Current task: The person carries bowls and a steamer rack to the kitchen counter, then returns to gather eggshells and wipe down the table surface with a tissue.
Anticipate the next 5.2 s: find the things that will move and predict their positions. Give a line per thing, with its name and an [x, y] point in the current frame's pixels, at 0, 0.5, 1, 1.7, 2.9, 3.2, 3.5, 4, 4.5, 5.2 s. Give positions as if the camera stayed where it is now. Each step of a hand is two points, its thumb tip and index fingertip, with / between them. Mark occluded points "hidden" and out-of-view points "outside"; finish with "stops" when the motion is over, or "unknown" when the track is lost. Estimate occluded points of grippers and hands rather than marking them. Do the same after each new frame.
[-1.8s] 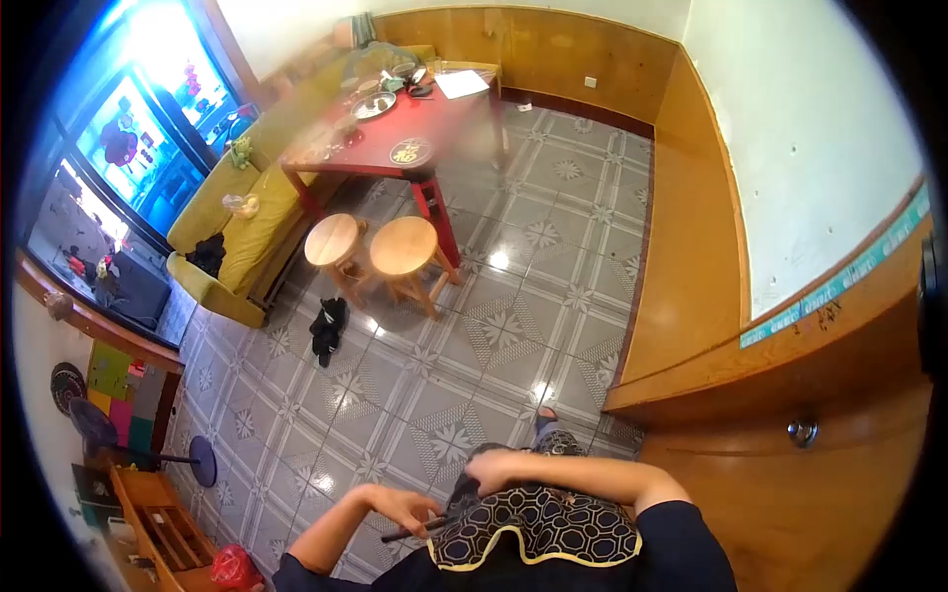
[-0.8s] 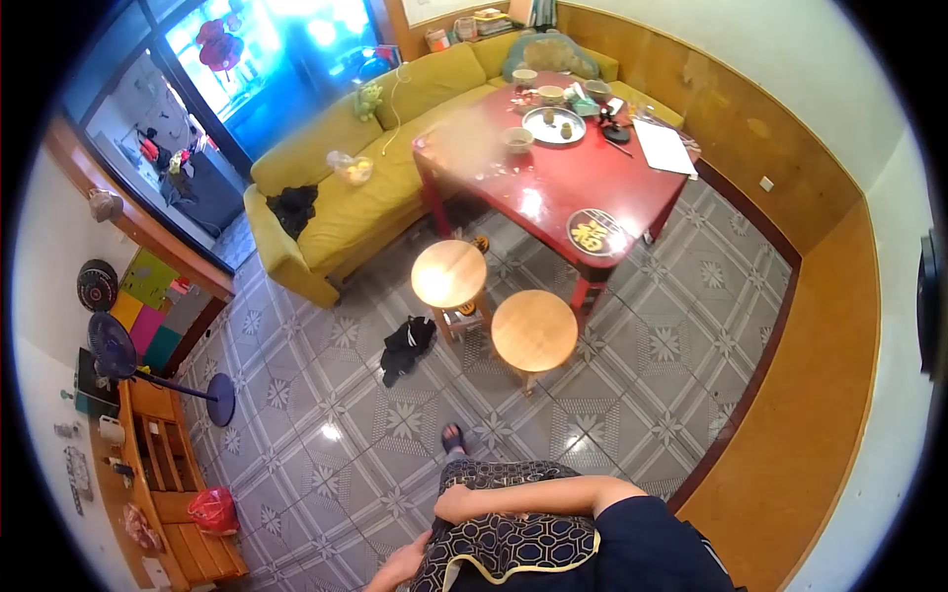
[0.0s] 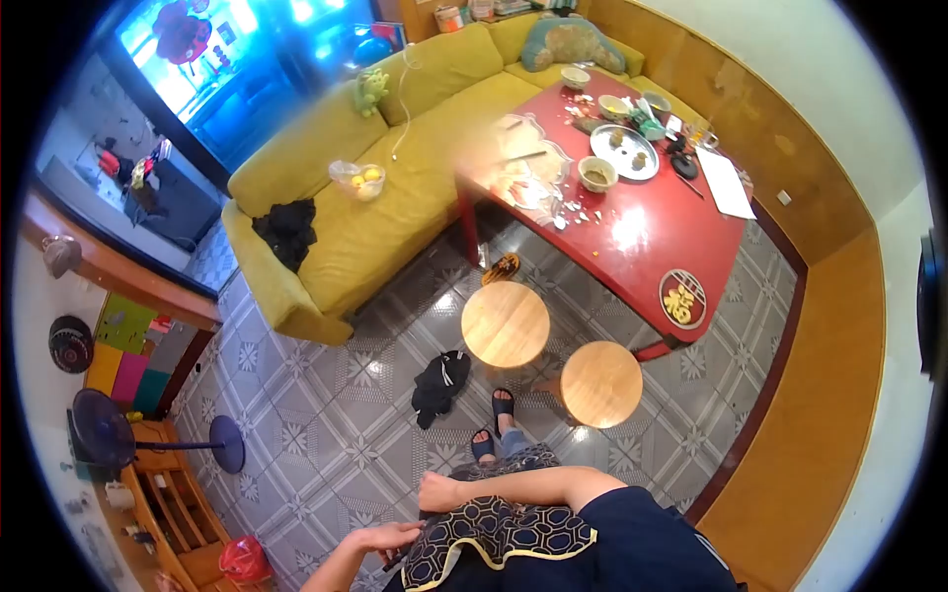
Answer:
patterned bowl with brown dregs: [597, 175] [597, 175] [597, 175] [597, 175] [597, 175] [599, 174] [614, 138] [612, 62] [593, 23] [586, 2]
left hand: [421, 533]/[423, 522] [448, 454]/[438, 453] [428, 400]/[426, 383] [378, 213]/[384, 207] [435, 179]/[440, 174] [505, 158]/[510, 154] [545, 148]/[549, 147] [526, 135]/[529, 135] [513, 135]/[517, 135] [511, 135]/[516, 134]
right hand: [432, 507]/[436, 501] [429, 440]/[432, 431] [455, 361]/[455, 354] [451, 272]/[456, 276] [610, 191]/[616, 196] [606, 181]/[608, 184] [624, 145]/[623, 146] [630, 70]/[629, 69] [612, 34]/[617, 32] [603, 14]/[615, 15]

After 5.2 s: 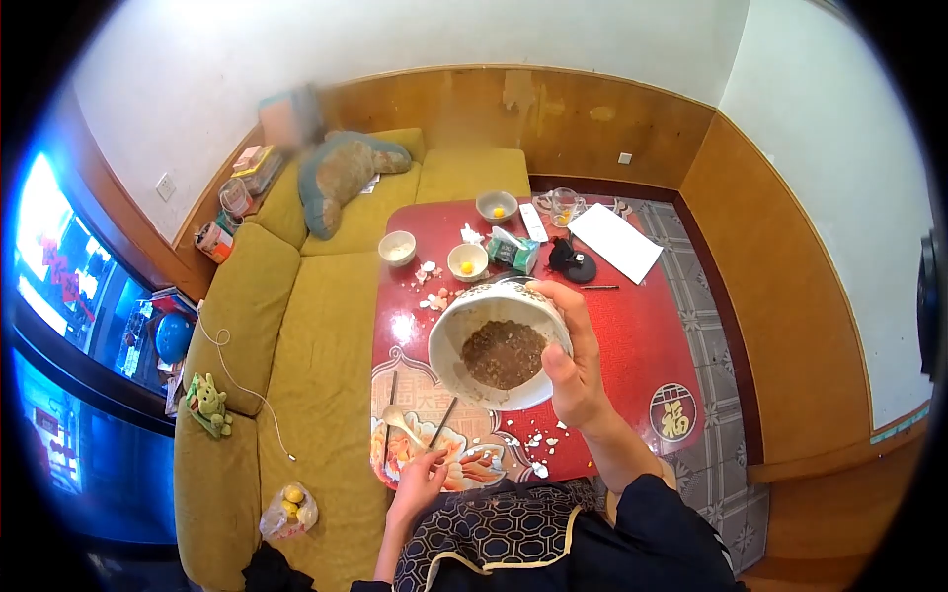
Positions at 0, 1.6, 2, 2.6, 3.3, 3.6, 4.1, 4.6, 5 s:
patterned bowl with brown dregs: [499, 343] hidden hidden [495, 413] [447, 384] [440, 370] [438, 369] hidden hidden
white bowl with egg yolk: [468, 262] [468, 262] [468, 262] [468, 262] [466, 260] [465, 264] [447, 321] [425, 382] [418, 396]

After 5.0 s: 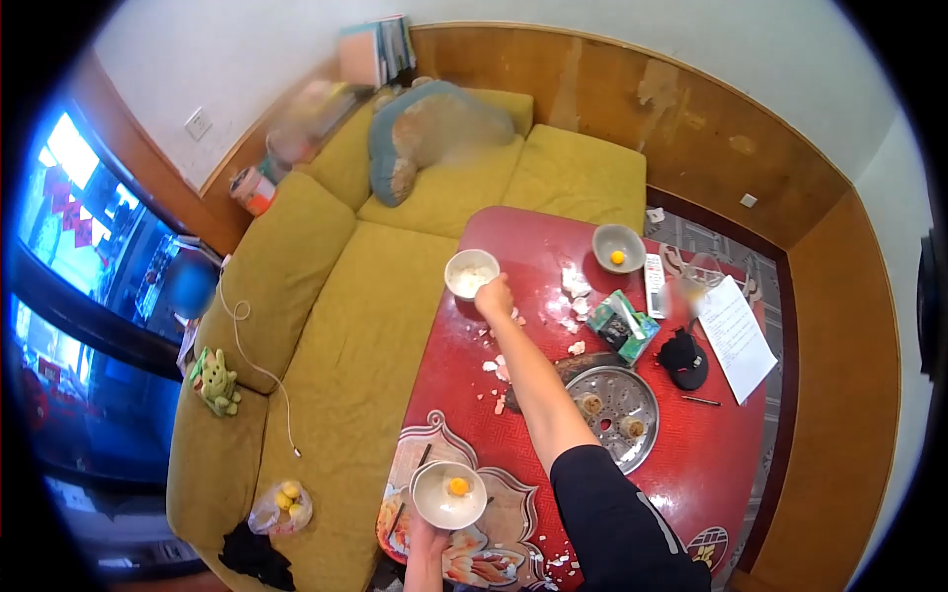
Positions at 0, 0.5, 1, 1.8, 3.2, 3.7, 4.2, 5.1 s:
patterned bowl with brown dregs: hidden hidden [496, 441] [495, 504] hidden hidden hidden hidden
white bowl with egg yolk: [449, 494] [485, 470] [518, 445] [523, 511] hidden hidden hidden hidden
white bowl with white residue: [472, 275] [485, 446] [498, 481] [505, 546] [454, 575] [452, 576] outside outside
gray bowl with egg yolk: [618, 249] [618, 249] [618, 249] [620, 323] [608, 512] [644, 504] stops
round metal steamer rack with two buns: [610, 419] [610, 419] [610, 419] [610, 419] [610, 419] [610, 419] [603, 421] outside
left hand: [423, 485]/[438, 473] [453, 457]/[469, 444] [472, 468]/[487, 458] [483, 519]/[499, 511] [433, 570]/[446, 558] [438, 578]/[446, 566] outside/[452, 587] outside
right hand: [488, 282]/[502, 279] [516, 421]/[503, 397] [598, 315]/[607, 302] [642, 335]/[637, 325] [626, 512]/[626, 499] [660, 497]/[663, 488] [654, 430]/[663, 420] outside

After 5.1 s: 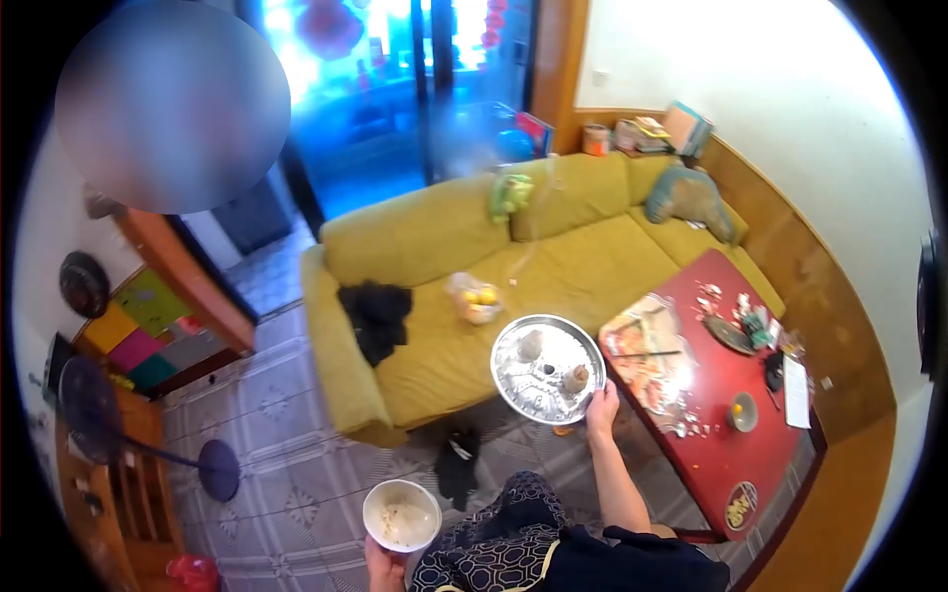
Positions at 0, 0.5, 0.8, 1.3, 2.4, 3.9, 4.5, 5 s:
patterned bowl with brown dregs: hidden hidden hidden hidden hidden [331, 98] [338, 86] [343, 77]
white bowl with egg yolk: hidden hidden hidden hidden hidden [331, 97] [337, 85] [342, 76]
white bowl with white residue: [401, 517] [233, 487] [165, 396] [154, 286] [230, 149] [331, 87] [334, 76] [341, 68]
round metal steamer rack with two buns: [548, 369] [318, 365] [239, 335] [213, 268] [272, 145] [349, 73] [354, 64] [359, 62]
left hand: [374, 521]/[387, 510] [251, 518]/[259, 506] [184, 433]/[194, 428] [161, 313]/[170, 311] [233, 158]/[239, 159] [326, 94]/[329, 97] [331, 83]/[335, 84] [339, 74]/[344, 75]
right hand: [598, 388]/[598, 375] [357, 354]/[356, 343] [265, 320]/[266, 313] [232, 260]/[235, 255] [284, 145]/[289, 144] [361, 74]/[364, 74] [367, 65]/[368, 65] [372, 64]/[373, 65]

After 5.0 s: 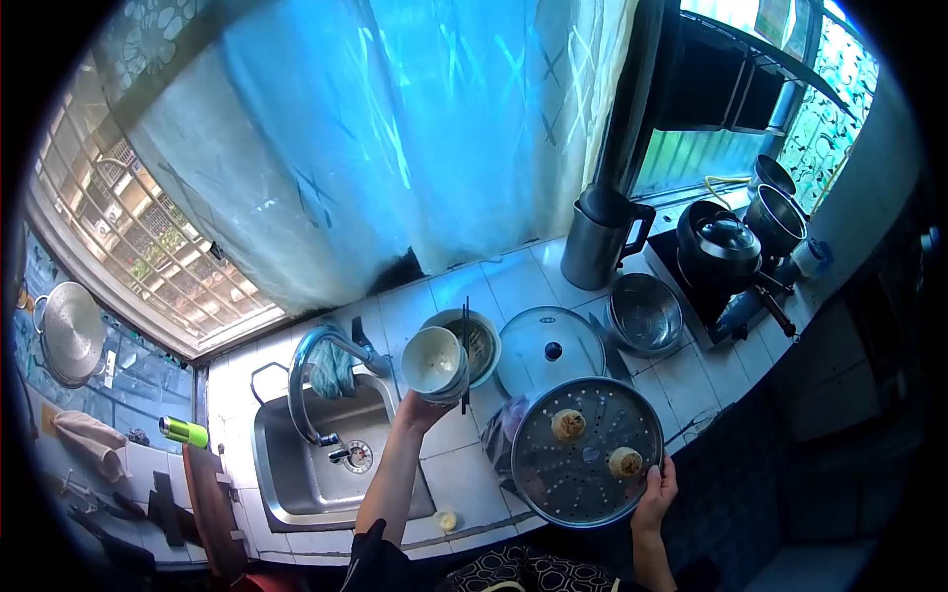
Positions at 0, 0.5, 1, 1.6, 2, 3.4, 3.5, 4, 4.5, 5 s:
patterned bowl with brown dregs: [449, 397] [461, 344] [427, 396] [433, 387] [440, 386] hidden hidden hidden hidden hidden
white bowl with egg yolk: [444, 389] [457, 337] [422, 389] [429, 381] [436, 380] hidden hidden hidden hidden hidden
white bowl with white residue: [432, 361] [446, 306] [415, 364] [420, 358] [431, 359] stops
round metal steamer rack with two buns: [587, 451] [606, 446] [619, 402] [653, 305] stops
clear plastic bag of meat: [504, 441] [504, 441] [504, 441] [504, 441] [504, 441] [581, 451] [593, 449] [586, 413] [590, 405] [581, 417]
left hand: [422, 366]/[449, 364] [431, 325]/[449, 322] [393, 384]/[408, 384] [404, 378]/[422, 374] [406, 383]/[420, 383] [579, 461]/[574, 461] [555, 440]/[558, 442] [528, 442]/[527, 413] [584, 477]/[563, 432] [577, 492]/[567, 459]
right hand: [655, 468]/[656, 448] [664, 466]/[664, 449] [666, 423]/[667, 410] [680, 339]/[687, 337] [675, 357]/[678, 359] [680, 440]/[672, 454] [678, 420]/[670, 433] [674, 316]/[665, 335] [631, 406]/[628, 405] [597, 393]/[602, 379]

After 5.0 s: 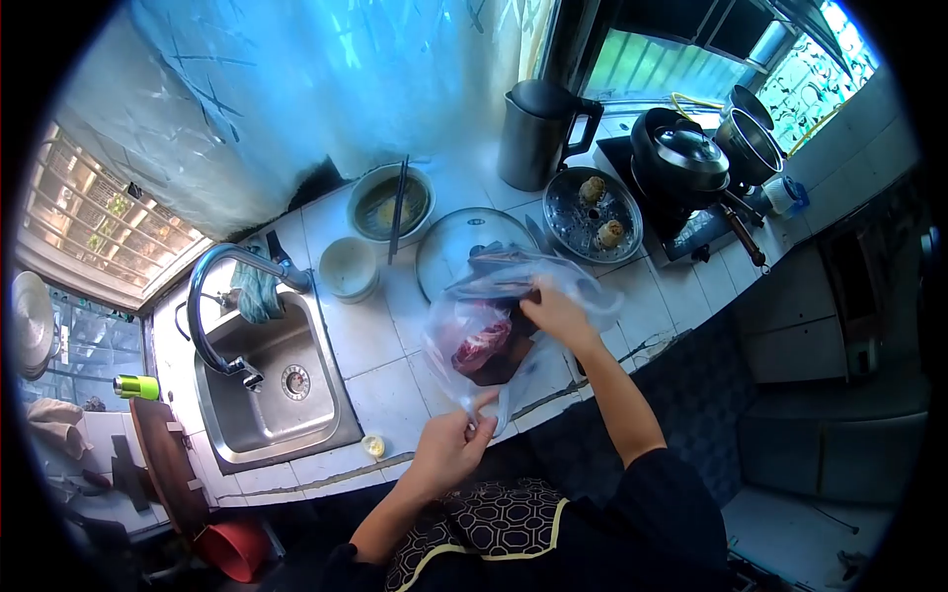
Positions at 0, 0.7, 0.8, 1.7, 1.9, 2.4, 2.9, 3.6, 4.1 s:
clear plastic bag of meat: [496, 329] [504, 333] [504, 333] [504, 333] [504, 333] [505, 330] [530, 222] [469, 187] [469, 187]
dark brown piece of meat: hidden [486, 444] [485, 449] [558, 332] hidden hidden hidden hidden hidden
left hand: [491, 422]/[478, 380] [481, 446]/[474, 415] [478, 451]/[471, 418] [501, 451]/[493, 407] [517, 414]/[498, 355] [483, 365]/[477, 353] [486, 147]/[499, 162] [467, 298]/[467, 271] [397, 534]/[398, 527]
right hand: [525, 302]/[532, 286] [504, 462]/[501, 430] [502, 468]/[501, 436] [570, 351]/[577, 330] [571, 311]/[580, 271] [550, 289]/[544, 298] outside/[498, 11] [515, 242]/[517, 215] [420, 367]/[414, 354]

